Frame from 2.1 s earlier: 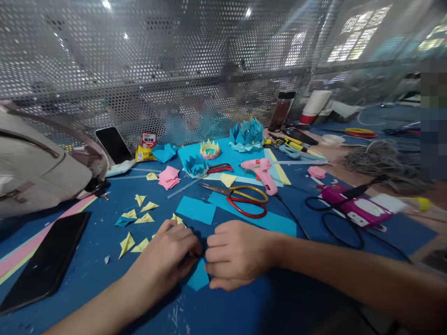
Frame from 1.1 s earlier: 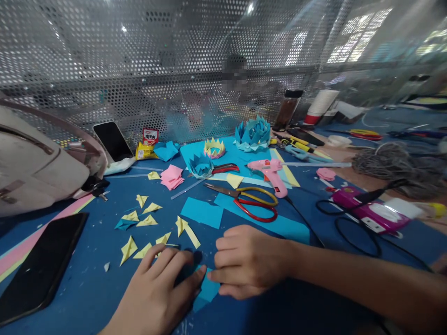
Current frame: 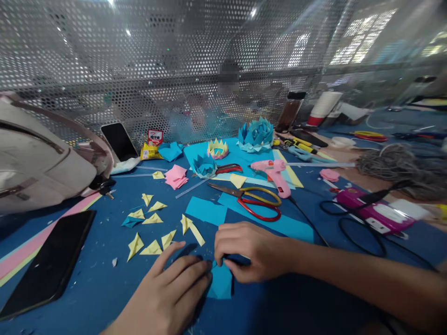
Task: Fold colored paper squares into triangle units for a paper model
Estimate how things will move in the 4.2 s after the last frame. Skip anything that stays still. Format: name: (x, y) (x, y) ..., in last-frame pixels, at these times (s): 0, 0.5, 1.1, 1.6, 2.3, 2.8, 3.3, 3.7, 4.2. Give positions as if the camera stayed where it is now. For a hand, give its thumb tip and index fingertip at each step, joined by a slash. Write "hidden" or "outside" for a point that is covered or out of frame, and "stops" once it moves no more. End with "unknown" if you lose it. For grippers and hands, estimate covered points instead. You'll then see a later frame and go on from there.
folded blue paper piece: (221, 281) (222, 277) (222, 277) (221, 278) (222, 280) (220, 282) (220, 279) (222, 280) (224, 271)
left hand: (202, 288)/(214, 278) (209, 291)/(218, 277) (206, 284)/(214, 270) (208, 289)/(214, 272) (202, 293)/(215, 275) (204, 291)/(213, 277) (208, 296)/(212, 277) (204, 298)/(215, 276) (205, 303)/(218, 276)
right hand: (224, 262)/(221, 269) (217, 259)/(213, 255) (217, 254)/(219, 259) (223, 249)/(219, 256) (214, 264)/(219, 253) (214, 259)/(225, 266) (229, 270)/(237, 274) (225, 289)/(224, 266) (220, 251)/(221, 253)

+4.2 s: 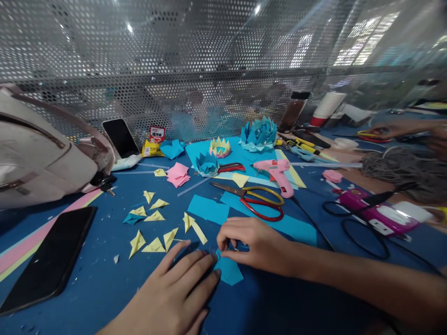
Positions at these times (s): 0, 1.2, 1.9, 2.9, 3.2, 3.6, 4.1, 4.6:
left hand: (209, 302)/(221, 275) (212, 302)/(221, 262) (213, 302)/(221, 262) (205, 295)/(223, 264) (207, 298)/(226, 264) (206, 295)/(224, 263) (204, 292)/(223, 263) (206, 288)/(223, 263)
right hand: (223, 250)/(224, 252) (225, 251)/(226, 257) (222, 256)/(224, 260) (237, 256)/(248, 262) (232, 266)/(232, 254) (231, 253)/(237, 258) (232, 251)/(228, 253) (250, 270)/(229, 258)

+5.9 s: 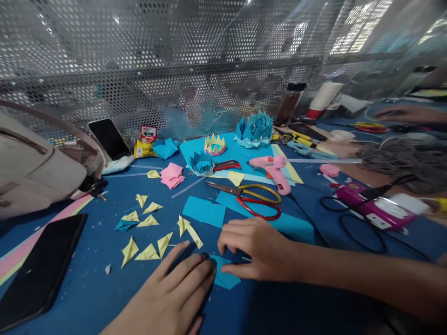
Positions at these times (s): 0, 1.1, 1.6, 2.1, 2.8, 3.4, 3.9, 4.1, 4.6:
left hand: (211, 308)/(218, 274) (211, 304)/(218, 271) (208, 300)/(218, 273) (205, 300)/(218, 269) (202, 303)/(219, 269) (206, 302)/(217, 270) (205, 305)/(220, 272) (211, 309)/(221, 273) (208, 309)/(221, 277)
right hand: (223, 270)/(226, 256) (222, 254)/(224, 257) (224, 254)/(224, 256) (221, 253)/(230, 254) (223, 254)/(224, 258) (233, 269)/(238, 274) (230, 281)/(233, 282) (229, 272)/(233, 270) (227, 255)/(225, 257)

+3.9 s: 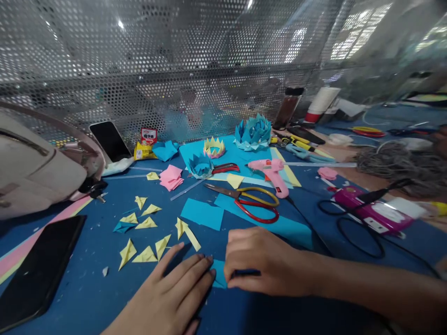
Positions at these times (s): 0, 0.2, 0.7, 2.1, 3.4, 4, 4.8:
left hand: (201, 308)/(217, 275) (206, 312)/(217, 275) (204, 312)/(217, 280) (205, 303)/(218, 276) (206, 302)/(218, 277) (211, 308)/(220, 276) (236, 334)/(233, 277)
right hand: (226, 284)/(229, 285) (225, 274)/(229, 272) (224, 258)/(222, 259) (229, 246)/(221, 248) (241, 259)/(241, 273) (233, 266)/(229, 260) (231, 265)/(228, 263)

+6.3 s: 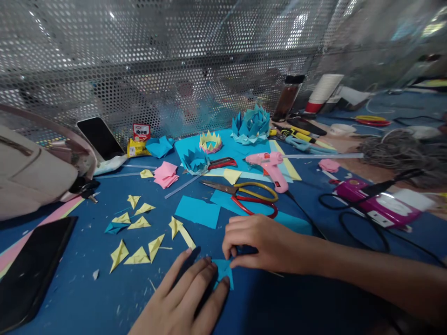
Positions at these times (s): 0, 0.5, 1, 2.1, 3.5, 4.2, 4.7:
left hand: (226, 329)/(229, 280) (213, 317)/(225, 286) (206, 309)/(219, 285) (212, 328)/(219, 289) (211, 313)/(217, 286) (209, 305)/(217, 286) (209, 303)/(216, 287)
right hand: (228, 267)/(229, 263) (223, 272)/(215, 263) (223, 270)/(215, 266) (218, 254)/(219, 258) (220, 254)/(222, 257) (223, 260)/(220, 261) (224, 264)/(226, 264)

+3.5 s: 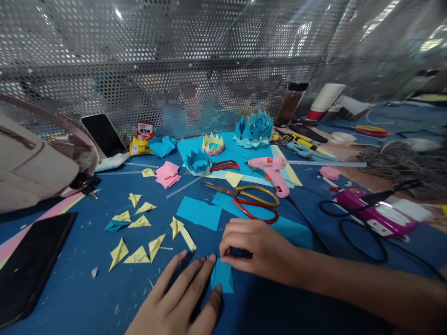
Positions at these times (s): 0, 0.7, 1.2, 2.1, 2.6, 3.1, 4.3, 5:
folded blue paper piece: (223, 276) (222, 277) (222, 276) (224, 281) (222, 280) (222, 277) (223, 285) (211, 297)
left hand: (211, 316)/(218, 289) (210, 308)/(217, 289) (210, 306)/(217, 290) (212, 311)/(220, 289) (206, 311)/(217, 291) (209, 322)/(218, 291) (215, 285)/(214, 271) (208, 271)/(208, 277)
right hand: (221, 257)/(223, 260) (225, 263)/(222, 264) (226, 267)/(227, 267) (218, 263)/(225, 267) (226, 279)/(224, 272) (232, 272)/(238, 275) (231, 288)/(230, 280) (211, 287)/(217, 277)

